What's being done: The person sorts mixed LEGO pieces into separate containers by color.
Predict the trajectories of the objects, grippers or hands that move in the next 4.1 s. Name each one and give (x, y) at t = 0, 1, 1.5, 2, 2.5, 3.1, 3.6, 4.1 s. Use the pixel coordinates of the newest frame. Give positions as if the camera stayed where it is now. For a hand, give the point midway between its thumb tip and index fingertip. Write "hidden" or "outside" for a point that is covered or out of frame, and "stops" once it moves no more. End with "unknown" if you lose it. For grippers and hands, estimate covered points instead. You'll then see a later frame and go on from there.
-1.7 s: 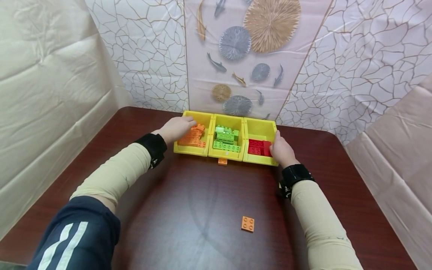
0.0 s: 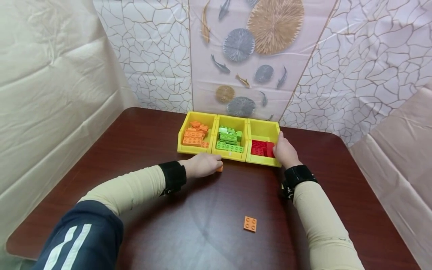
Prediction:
orange six-stud LEGO piece: (250, 224) (250, 224) (250, 224) (250, 224) (250, 224) (252, 228) (241, 213) hidden
left hand: (222, 167) (204, 141) (201, 127) (210, 133) (239, 186) (258, 227) (247, 209) unknown

